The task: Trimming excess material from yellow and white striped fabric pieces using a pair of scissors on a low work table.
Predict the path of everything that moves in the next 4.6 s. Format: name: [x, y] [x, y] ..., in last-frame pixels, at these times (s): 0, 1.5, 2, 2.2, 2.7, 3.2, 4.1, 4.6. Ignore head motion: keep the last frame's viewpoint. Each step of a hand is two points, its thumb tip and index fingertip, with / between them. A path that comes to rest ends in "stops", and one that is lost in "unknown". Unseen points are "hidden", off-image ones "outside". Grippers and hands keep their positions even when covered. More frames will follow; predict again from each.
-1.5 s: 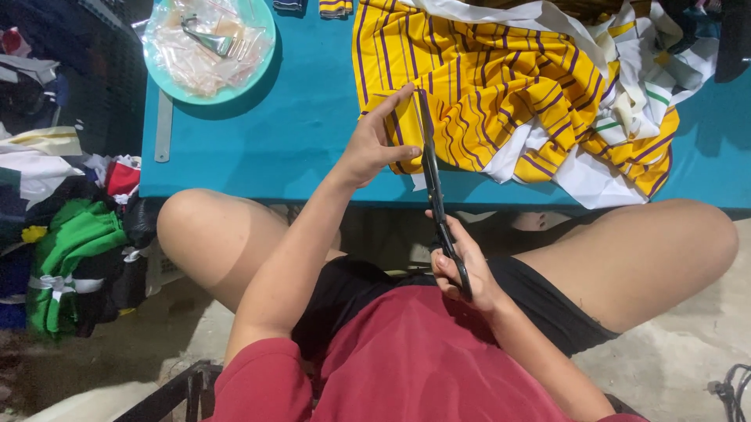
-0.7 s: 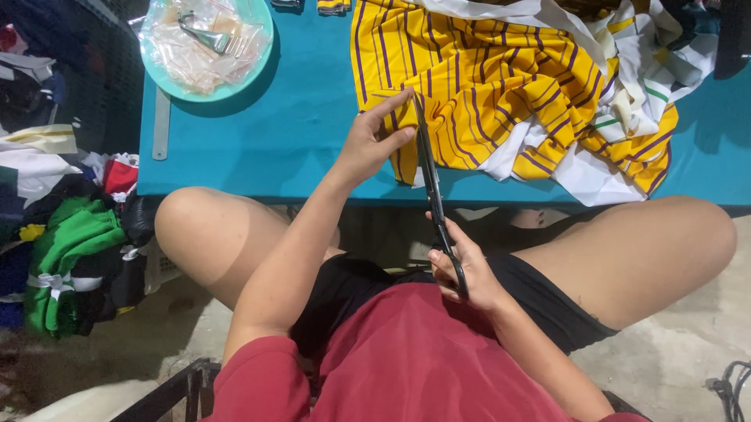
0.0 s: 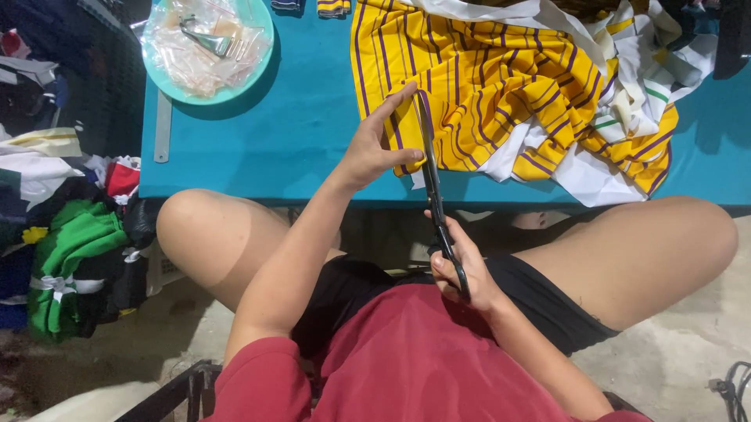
left hand: [425, 155]/[416, 88] [421, 160]/[414, 89] [423, 162]/[413, 88] [423, 161]/[414, 87] [408, 133]/[412, 93] [419, 154]/[413, 87] stops

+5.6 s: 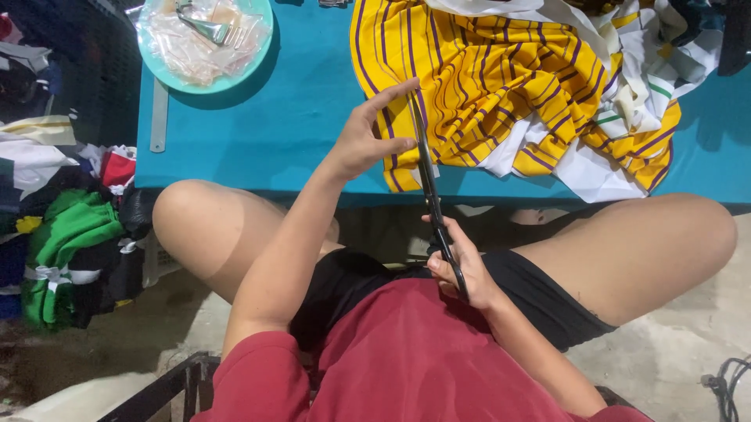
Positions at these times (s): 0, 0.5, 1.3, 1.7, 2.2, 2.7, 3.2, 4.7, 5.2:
left hand: [415, 143]/[416, 90] [421, 152]/[417, 83] [411, 130]/[413, 86] [404, 132]/[408, 86] [402, 125]/[404, 84] [412, 150]/[409, 81] stops

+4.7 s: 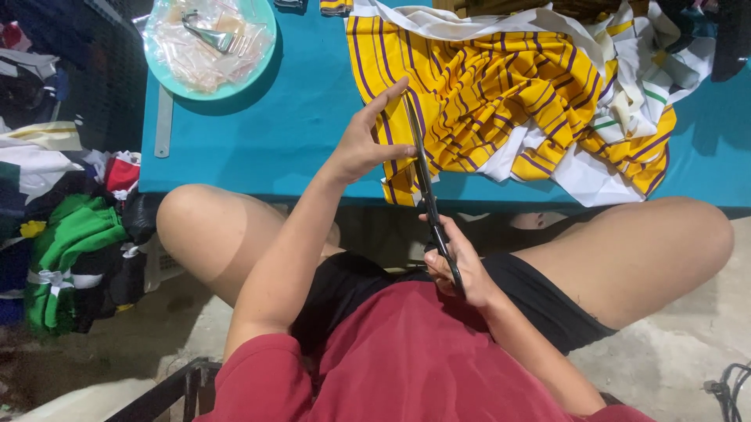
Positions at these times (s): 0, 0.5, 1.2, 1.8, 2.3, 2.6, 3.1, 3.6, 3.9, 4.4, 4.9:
left hand: [415, 153]/[410, 88] [413, 155]/[404, 82] [415, 149]/[411, 87] [419, 156]/[410, 84] [405, 134]/[406, 92] [416, 151]/[411, 89] [414, 150]/[410, 88] [402, 129]/[407, 96] [408, 146]/[406, 86] [412, 147]/[407, 85] [406, 137]/[405, 88]

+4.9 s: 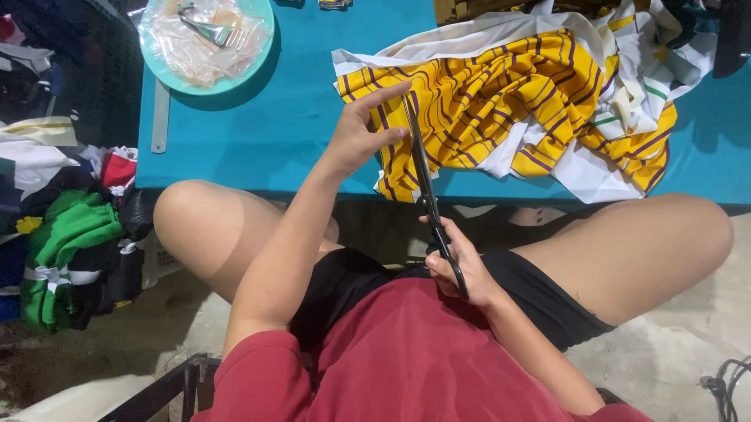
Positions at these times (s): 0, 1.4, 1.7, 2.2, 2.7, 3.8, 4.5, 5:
black tailor's scissors: [427, 195] [427, 194] [429, 190] [428, 192] [427, 193] [429, 190] [547, 66] [539, 84]
yellow fabric with purple stripes: [479, 100] [477, 100] [478, 102] [477, 102] [479, 102] [477, 104] [463, 108] [460, 116]
left hand: [408, 135]/[407, 86] [408, 135]/[410, 89] [418, 149]/[414, 83] [412, 140]/[412, 85] [408, 142]/[409, 82] [402, 128]/[401, 80] [395, 126]/[405, 118] [388, 143]/[408, 129]
right hand: [427, 257]/[420, 220] [427, 259]/[422, 216] [426, 254]/[421, 211] [423, 250]/[420, 214] [428, 256]/[421, 215] [432, 260]/[431, 211] [566, 128]/[584, 66] [562, 139]/[563, 98]

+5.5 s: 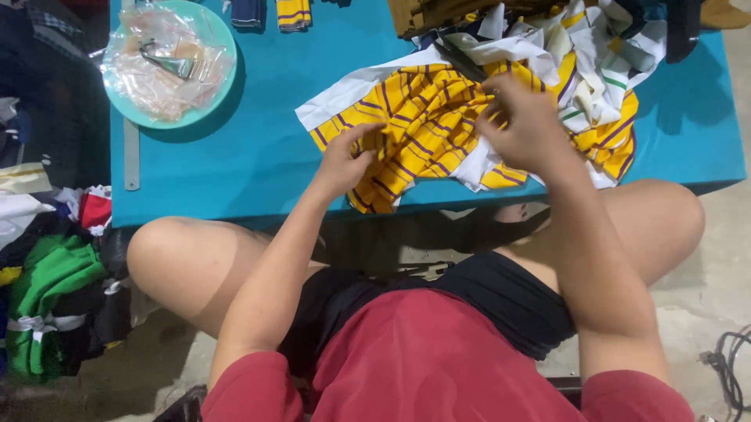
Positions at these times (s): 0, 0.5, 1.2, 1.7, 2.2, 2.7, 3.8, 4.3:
black tailor's scissors: [483, 80] [505, 98] stops
yellow fabric with purple stripes: [417, 123] [423, 118] [433, 104] [428, 106] [412, 112] [416, 115] [433, 117] [431, 119]
left hand: [372, 154]/[384, 126] [402, 173]/[415, 153] [390, 47]/[380, 16] [381, 127]/[376, 131] [348, 92]/[346, 97] [353, 138]/[348, 109] [516, 198]/[508, 171] [474, 147]/[466, 107]
right hand: [484, 121]/[484, 87] [425, 147]/[425, 141] [430, 140]/[426, 99] [400, 157]/[415, 124] [441, 107]/[438, 107] [457, 150]/[452, 129] [484, 146]/[483, 135] [501, 118]/[509, 97]

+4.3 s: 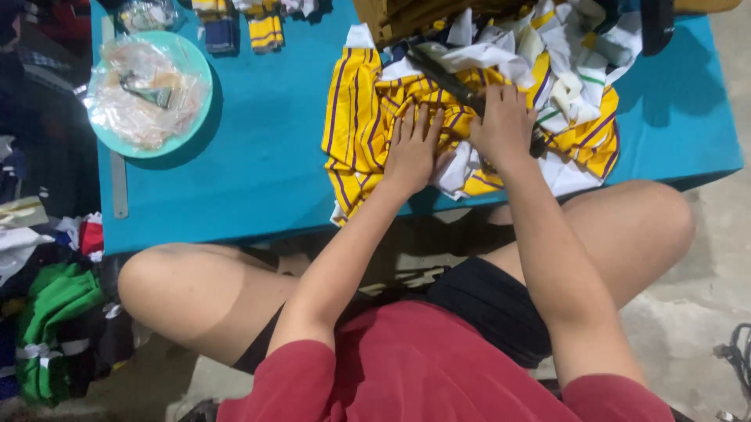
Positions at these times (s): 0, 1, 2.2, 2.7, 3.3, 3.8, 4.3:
black tailor's scissors: [475, 102] [498, 117] [377, 128] [429, 77] [502, 57] [398, 98] [447, 67]
yellow fabric with purple stripes: [405, 127] [408, 133] [406, 121] [407, 122] [411, 116] [416, 113] [411, 119]
left hand: [452, 150]/[440, 111] [452, 129]/[444, 112] [336, 77]/[361, 94] [340, 103]/[317, 104] [350, 150]/[336, 101] [325, 137]/[293, 91] [342, 154]/[349, 107]
right hand: [476, 119]/[482, 98] [501, 133]/[483, 124] [419, 194]/[411, 130] [438, 140]/[456, 97] [498, 106]/[513, 57] [418, 152]/[428, 108] [448, 124]/[462, 83]

